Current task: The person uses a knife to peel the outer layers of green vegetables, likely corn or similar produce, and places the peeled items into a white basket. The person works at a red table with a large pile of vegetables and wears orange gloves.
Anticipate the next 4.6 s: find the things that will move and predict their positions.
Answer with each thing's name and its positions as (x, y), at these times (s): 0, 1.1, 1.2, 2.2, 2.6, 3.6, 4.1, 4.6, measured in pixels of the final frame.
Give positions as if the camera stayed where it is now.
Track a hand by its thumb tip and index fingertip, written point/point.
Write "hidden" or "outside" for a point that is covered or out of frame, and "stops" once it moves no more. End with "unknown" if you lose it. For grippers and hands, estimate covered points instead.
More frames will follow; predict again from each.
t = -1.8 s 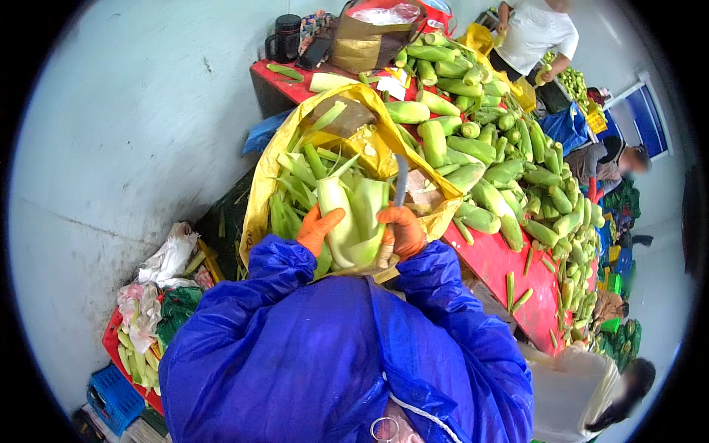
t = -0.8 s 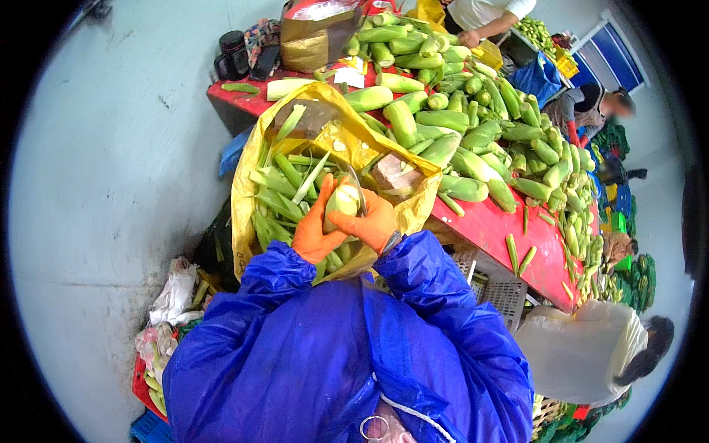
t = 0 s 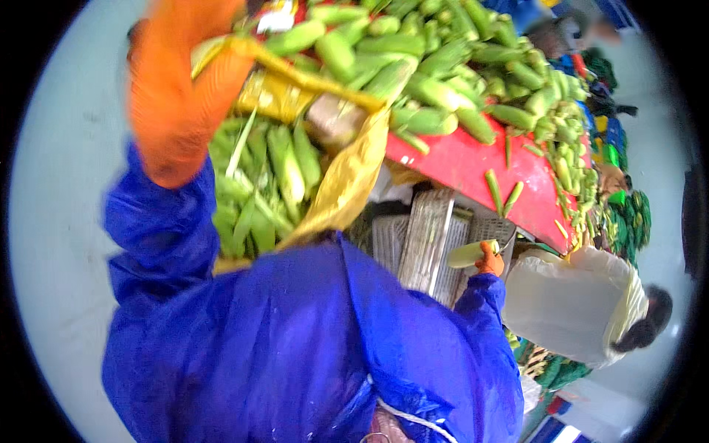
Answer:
knife: (504, 247) hidden hidden (294, 191) (285, 186) hidden hidden hidden
ear of corn: (472, 254) hidden hidden hidden hidden (468, 237) stops
ear of corn: (427, 121) (405, 117) (403, 115) (275, 162) (266, 182) (252, 198) (258, 203) (260, 188)
left hand: (230, 109)/(220, 93) (222, 49)/(189, 12) (216, 21)/outside (247, 148)/(278, 135) (241, 172)/(260, 157) (221, 182)/(260, 169) (236, 164)/(255, 158) (240, 168)/(252, 158)
right hand: (484, 243)/(485, 247) (416, 131)/(421, 96) (411, 132)/(419, 97) (320, 183)/(284, 143) (293, 192)/(275, 150) (336, 96)/(331, 103) (255, 182)/(270, 187) (287, 183)/(284, 176)

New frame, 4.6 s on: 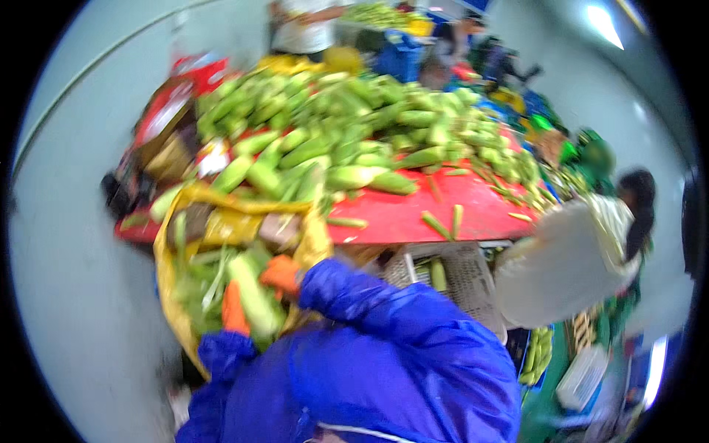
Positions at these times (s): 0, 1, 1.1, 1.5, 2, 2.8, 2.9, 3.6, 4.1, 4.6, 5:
knife: hidden (255, 253) (260, 266) (449, 230) (398, 193) (284, 188) (273, 227) (263, 296) (270, 298) (258, 298) (258, 286)
ear of corn: (254, 297) (238, 287) (251, 279) (415, 256) hidden hidden hidden hidden hidden hidden hidden
ear of corn: (310, 182) (310, 182) (310, 182) (310, 182) (310, 182) (278, 223) (260, 267) (254, 296) (259, 299) (261, 305) (253, 314)
left hand: (234, 284)/(241, 276) (256, 296)/(226, 269) (267, 293)/(240, 261) (267, 273)/(261, 258) (269, 263)/(265, 256) (228, 259)/(246, 243) (228, 260)/(252, 245) (230, 290)/(240, 277) (255, 299)/(243, 283) (251, 296)/(257, 283) (226, 299)/(253, 283)
right hand: (273, 288)/(270, 284) (251, 284)/(250, 249) (250, 290)/(247, 256) (424, 245)/(426, 240) (385, 208)/(384, 207) (284, 200)/(272, 212) (271, 233)/(265, 238) (276, 296)/(244, 268) (276, 297)/(253, 272) (258, 308)/(241, 290) (279, 202)/(284, 207)

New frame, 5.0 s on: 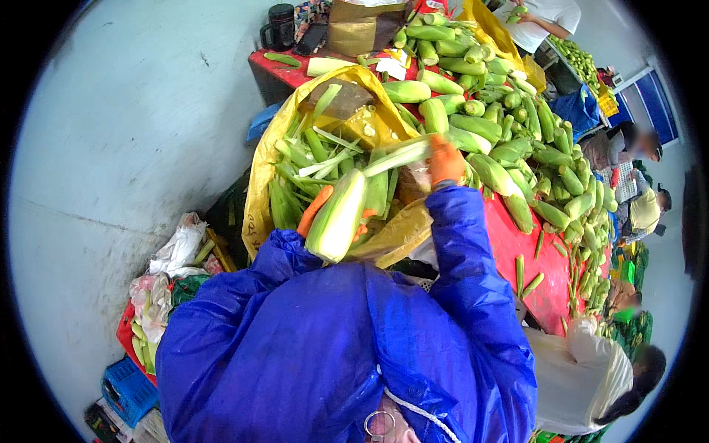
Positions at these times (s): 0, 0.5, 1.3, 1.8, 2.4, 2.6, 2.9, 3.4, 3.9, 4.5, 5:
knife: (366, 197) (374, 184) (401, 185) (388, 189) (396, 163) (376, 150) (426, 171) (379, 162) (393, 162) (450, 156) (382, 157)
ear of corn: (337, 216) (349, 206) (362, 201) (349, 193) (327, 182) (335, 186) (271, 167) (339, 202) (348, 201) (322, 191) (328, 195)
left hand: (323, 185)/(361, 189) (348, 188)/(352, 179) (360, 195)/(350, 171) (340, 180)/(350, 174) (311, 157)/(317, 154) (334, 162)/(335, 156) (260, 138)/(282, 139) (338, 172)/(363, 174) (342, 180)/(349, 172) (308, 168)/(325, 155) (314, 174)/(335, 161)
right hand: (431, 141)/(429, 148) (355, 204)/(356, 205) (378, 203)/(376, 201) (363, 210)/(362, 207) (378, 174)/(378, 176) (357, 160)/(351, 170) (407, 175)/(403, 180) (358, 187)/(356, 183) (371, 183)/(374, 186) (419, 161)/(419, 164) (357, 172)/(353, 173)

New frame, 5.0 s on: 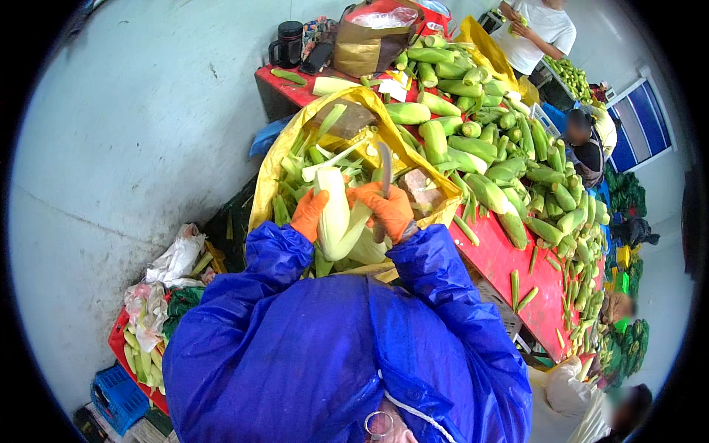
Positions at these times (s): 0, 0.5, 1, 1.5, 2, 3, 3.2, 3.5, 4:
knife: (385, 177) (391, 180) (523, 295) (512, 231) (487, 220) (402, 188) (448, 155) (358, 201) (344, 234)
ear of corn: (332, 213) (329, 202) (484, 286) hidden hidden hidden hidden hidden hidden
ear of corn: (487, 193) (487, 193) (487, 193) (487, 193) (483, 200) (368, 211) (340, 202) (327, 192) (344, 199)
left hand: (320, 192)/(338, 180) (338, 194)/(335, 172) (395, 215)/(398, 197) (393, 207)/(393, 193) (348, 225)/(342, 213) (342, 183)/(372, 182) (309, 176)/(347, 166) (307, 179)/(327, 168) (319, 177)/(354, 174)
right hand: (361, 191)/(357, 192) (369, 198)/(384, 175) (499, 287)/(504, 278) (500, 235)/(503, 232) (479, 211)/(488, 200) (387, 201)/(386, 205) (414, 162)/(405, 168) (373, 213)/(364, 171) (358, 230)/(338, 194)

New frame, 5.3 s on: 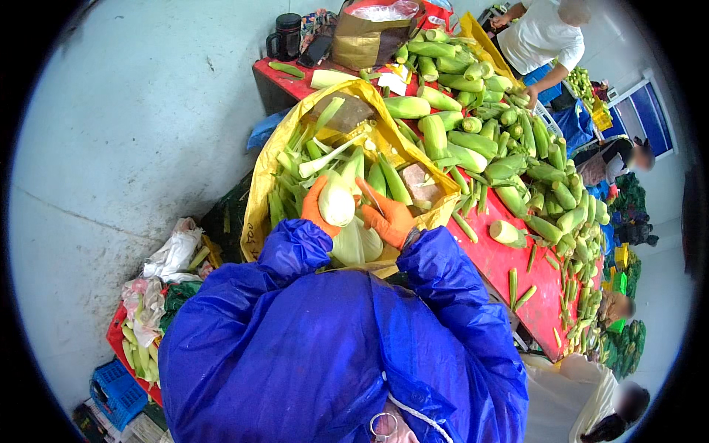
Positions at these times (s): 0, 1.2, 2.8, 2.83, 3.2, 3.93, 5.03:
knife: (372, 200) (374, 202) (401, 192) (399, 194) (404, 199) (397, 188) (379, 179)
ear of corn: (336, 200) (344, 200) (362, 197) (361, 197) (354, 197) (355, 195) (342, 211)
left hand: (324, 185)/(340, 180) (354, 213)/(327, 180) (370, 199)/(363, 174) (372, 200)/(365, 173) (365, 199)/(365, 182) (364, 202)/(360, 172) (342, 191)/(348, 161)
right hand: (356, 218)/(356, 182) (354, 212)/(357, 190) (378, 211)/(377, 214) (376, 212)/(374, 216) (376, 217)/(373, 220) (371, 197)/(368, 205) (359, 201)/(358, 199)

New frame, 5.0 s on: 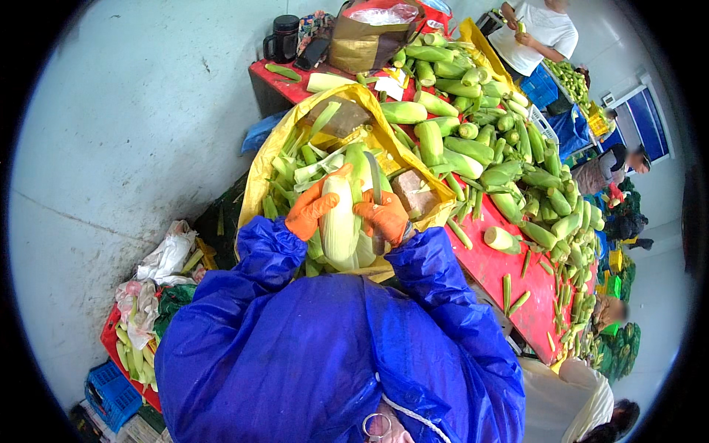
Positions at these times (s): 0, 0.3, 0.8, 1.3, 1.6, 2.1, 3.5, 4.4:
knife: (376, 186) (418, 182) (436, 188) (389, 189) (418, 226) (364, 229) (355, 248) (353, 247)
ear of corn: (338, 219) (334, 209) (305, 173) (355, 196) (348, 204) (361, 224) (352, 247) (352, 242)
left hand: (338, 198)/(344, 168) (336, 195)/(335, 168) (325, 183)/(304, 142) (364, 222)/(352, 155) (364, 227)/(353, 190) (368, 242)/(366, 218) (359, 262)/(365, 246) (361, 260)/(357, 243)
right hand: (355, 208)/(354, 206) (393, 195)/(389, 200) (411, 193)/(415, 185) (355, 206)/(358, 171) (395, 228)/(379, 215) (380, 241)/(376, 219) (372, 256)/(366, 232) (372, 256)/(368, 234)

